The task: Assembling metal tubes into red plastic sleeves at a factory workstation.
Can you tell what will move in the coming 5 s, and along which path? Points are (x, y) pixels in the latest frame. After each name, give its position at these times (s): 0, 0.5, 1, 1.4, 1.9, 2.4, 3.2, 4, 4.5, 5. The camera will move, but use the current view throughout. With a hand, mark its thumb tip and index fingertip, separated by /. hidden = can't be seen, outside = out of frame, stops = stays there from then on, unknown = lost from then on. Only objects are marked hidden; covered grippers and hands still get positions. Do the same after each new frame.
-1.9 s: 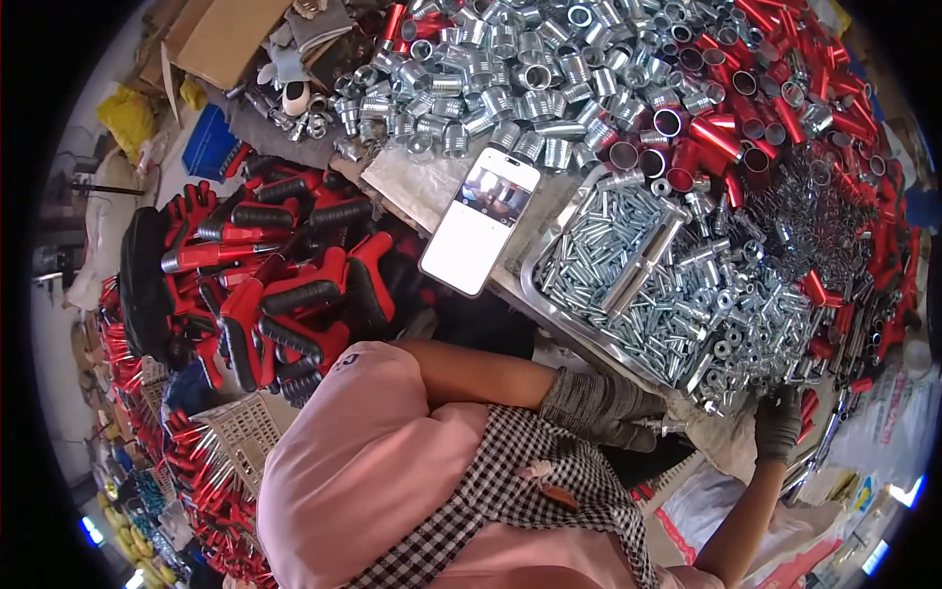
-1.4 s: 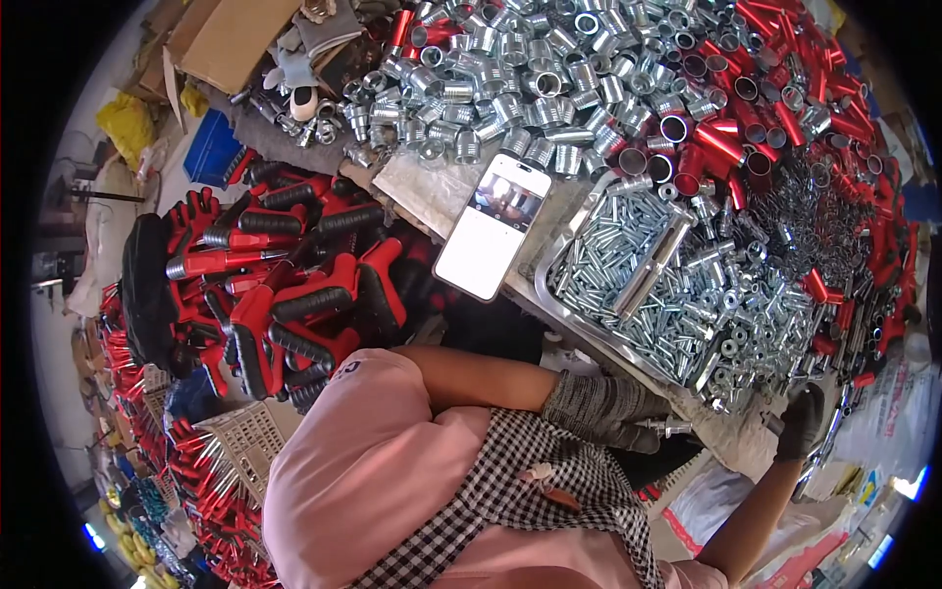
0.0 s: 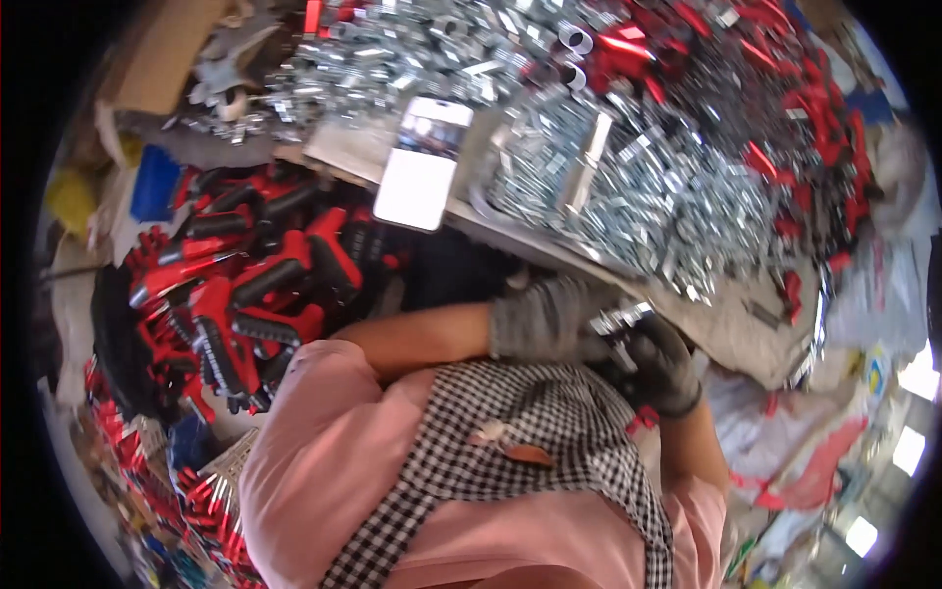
steel-barrel tool with red handle: (615, 321) (595, 311) (614, 348) (615, 369) (615, 348) (609, 337) (611, 337) (610, 344) (609, 347) (615, 353)
short silver collar: (624, 358) (638, 379) (631, 388) (618, 396) (634, 396) (636, 374) (625, 359) (614, 360) (611, 363) (635, 373)
left hand: (608, 354)/(638, 307) (593, 340)/(608, 300) (603, 372)/(635, 358) (599, 398)/(619, 368) (600, 379)/(615, 343) (613, 375)/(618, 326) (615, 374)/(607, 326) (606, 379)/(605, 340) (606, 379)/(605, 341) (606, 375)/(620, 341)
right hand: (637, 346)/(615, 316) (663, 368)/(625, 335) (666, 379)/(622, 341) (642, 380)/(603, 363) (659, 392)/(623, 357) (659, 359)/(639, 362) (639, 350)/(626, 340) (597, 383)/(610, 357) (595, 388)/(595, 362) (621, 391)/(630, 372)

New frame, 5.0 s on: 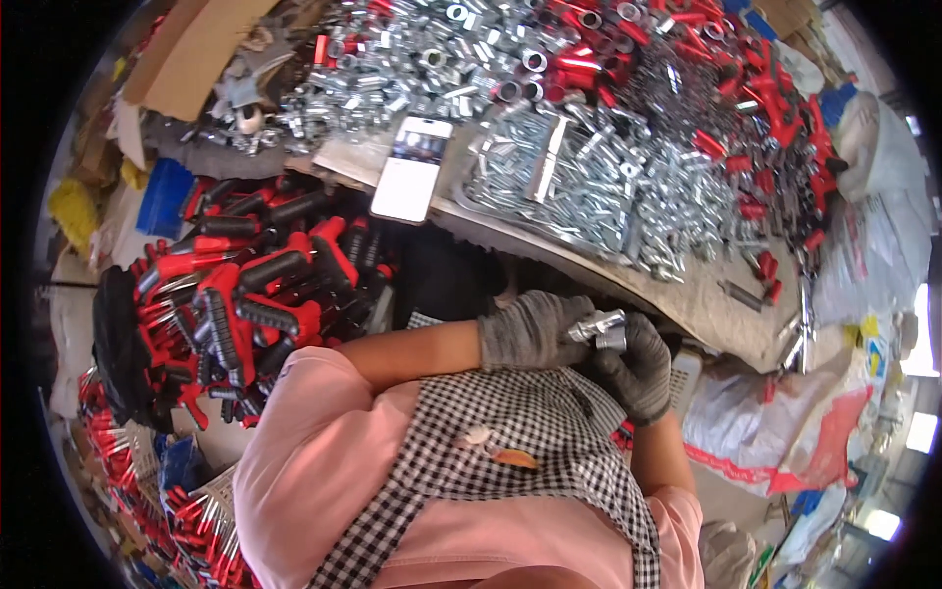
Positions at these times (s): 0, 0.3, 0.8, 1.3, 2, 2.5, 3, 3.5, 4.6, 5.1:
steel-barrel tool with red handle: (590, 327) (578, 325) (565, 352) (569, 345) (551, 347) (569, 352) (556, 382) (541, 353) (555, 344) (554, 325)
short silver collar: (611, 339) (658, 319) (587, 345) (587, 343) (570, 346) (580, 352) (566, 384) (547, 352) (564, 343) (473, 276)
left hand: (584, 348)/(594, 316) (578, 354)/(583, 321) (564, 375)/(587, 339) (574, 365)/(577, 341) (570, 369)/(592, 327) (545, 358)/(558, 311) (528, 377)/(549, 324) (556, 377)/(573, 336) (536, 368)/(560, 337) (506, 327)/(493, 307)
right hand: (599, 357)/(606, 339) (642, 339)/(658, 308) (580, 373)/(585, 316) (603, 354)/(612, 289) (576, 369)/(575, 326) (548, 393)/(517, 347) (548, 434)/(503, 394) (549, 396)/(563, 305) (554, 389)/(566, 336) (623, 398)/(613, 346)

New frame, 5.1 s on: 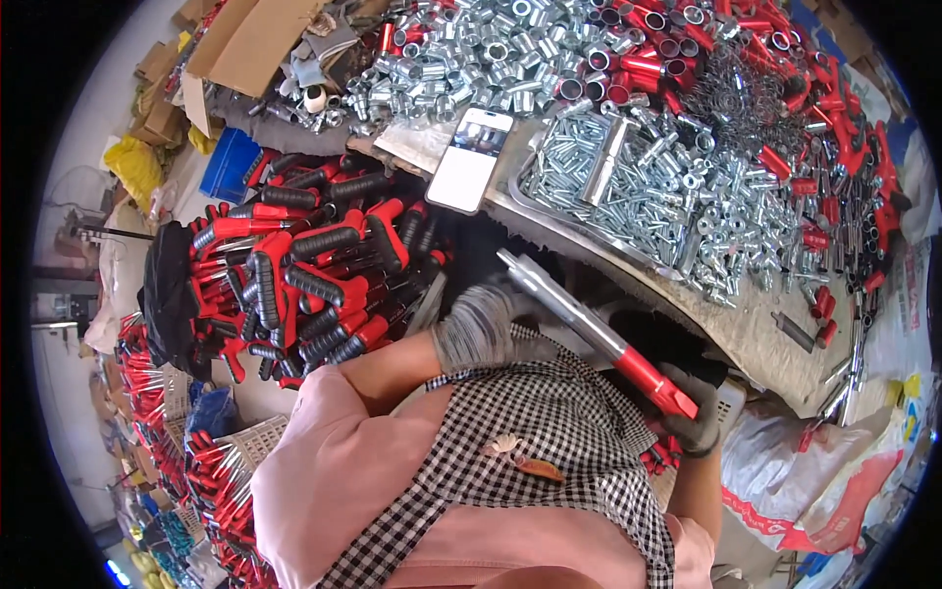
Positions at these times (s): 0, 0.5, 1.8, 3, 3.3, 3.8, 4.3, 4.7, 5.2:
steel-barrel tool with red handle: (601, 336) (614, 363) stops
smartphone: (469, 161) (469, 161) (469, 161) (469, 161) (489, 137) (491, 138) (473, 154) (466, 156) (386, 89)
left hand: (549, 329)/(541, 307) (485, 232)/(460, 197) (485, 232)/(456, 196) (504, 166)/(466, 119) (511, 145)/(469, 113) (513, 148)/(472, 115) (496, 204)/(435, 155) (480, 195)/(422, 158) (421, 125)/(353, 106)
right hand: (655, 424)/(656, 368) (618, 395)/(625, 375) (616, 385)/(620, 372) (613, 378)/(615, 370) (608, 377)/(614, 370) (614, 377)/(617, 368) (612, 376)/(617, 368) (618, 374)/(620, 366) (623, 369)/(622, 362)

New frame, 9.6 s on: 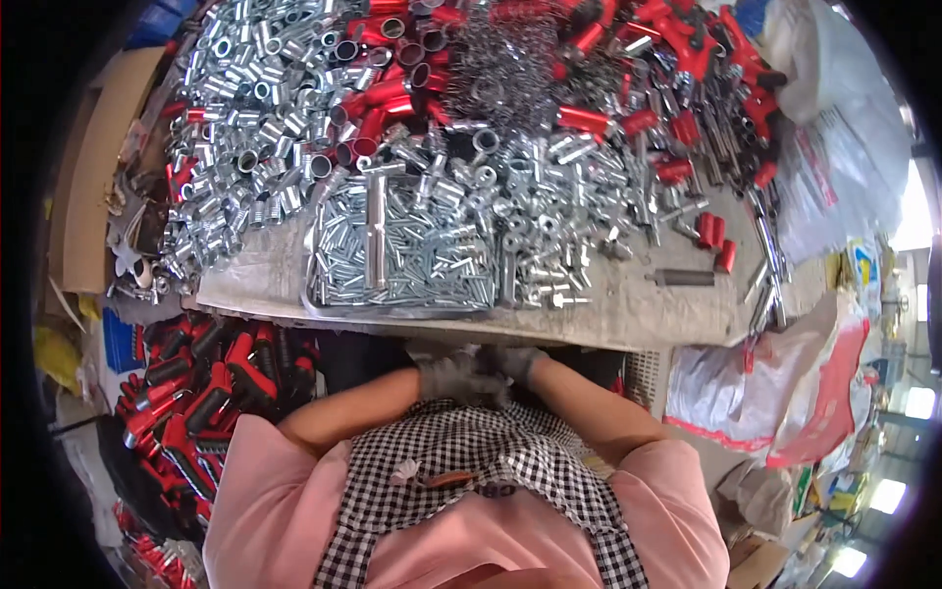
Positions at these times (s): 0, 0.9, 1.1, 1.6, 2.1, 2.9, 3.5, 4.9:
steel-barrel tool with red handle: hidden (606, 408) (641, 437) (567, 398) (577, 381) hidden hidden hidden
left hand: (489, 396)/(506, 389) (589, 394)/(590, 347) (540, 387)/(537, 352) (531, 376)/(525, 358) (531, 395)/(534, 378) (416, 293)/(402, 269) (418, 316)/(412, 300) (478, 389)/(490, 355)
right hand: (475, 369)/(475, 352) (656, 481)/(636, 436) (653, 476)/(653, 451) (588, 415)/(581, 405) (563, 396)/(566, 377) (638, 341)/(638, 336) (621, 130)/(627, 128) (534, 387)/(534, 343)

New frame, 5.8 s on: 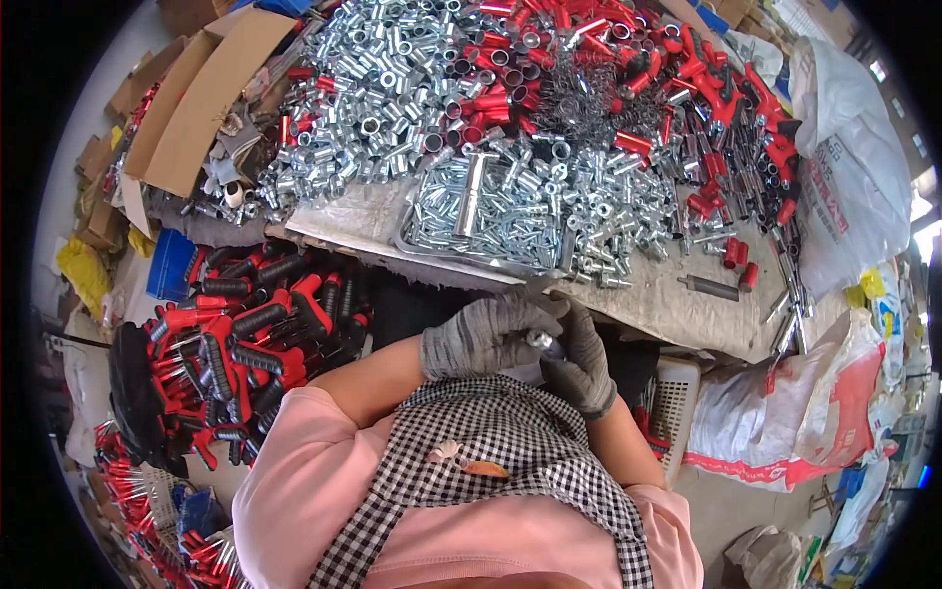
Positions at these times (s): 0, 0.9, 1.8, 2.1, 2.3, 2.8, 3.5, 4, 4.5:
long shiny steel socket cylinder: (469, 196) (469, 196) (469, 196) (469, 196) (465, 184) (514, 285) (520, 314) (541, 323) (532, 331)
slim steel tube: (548, 346) (606, 297) (561, 319) (593, 317) (597, 325) (577, 338) (557, 344) (565, 350) (560, 355)
small silver nozzle fitting: hidden hidden (525, 296) (562, 286) (564, 289) hidden hidden hidden hidden
left hand: (536, 357)/(549, 327) (500, 132)/(482, 109) (532, 321)/(541, 280) (495, 201)/(464, 158) (474, 171)/(456, 158) (497, 276)/(486, 242) (529, 277)/(525, 264) (478, 223)/(480, 208) (481, 219)/(488, 202)
right hand: (554, 357)/(555, 293) (622, 330)/(611, 307) (562, 347)/(575, 312) (587, 347)/(602, 321) (590, 350)/(605, 325) (560, 347)/(571, 324) (533, 353)/(543, 327) (547, 351)/(554, 332) (537, 364)/(549, 334)

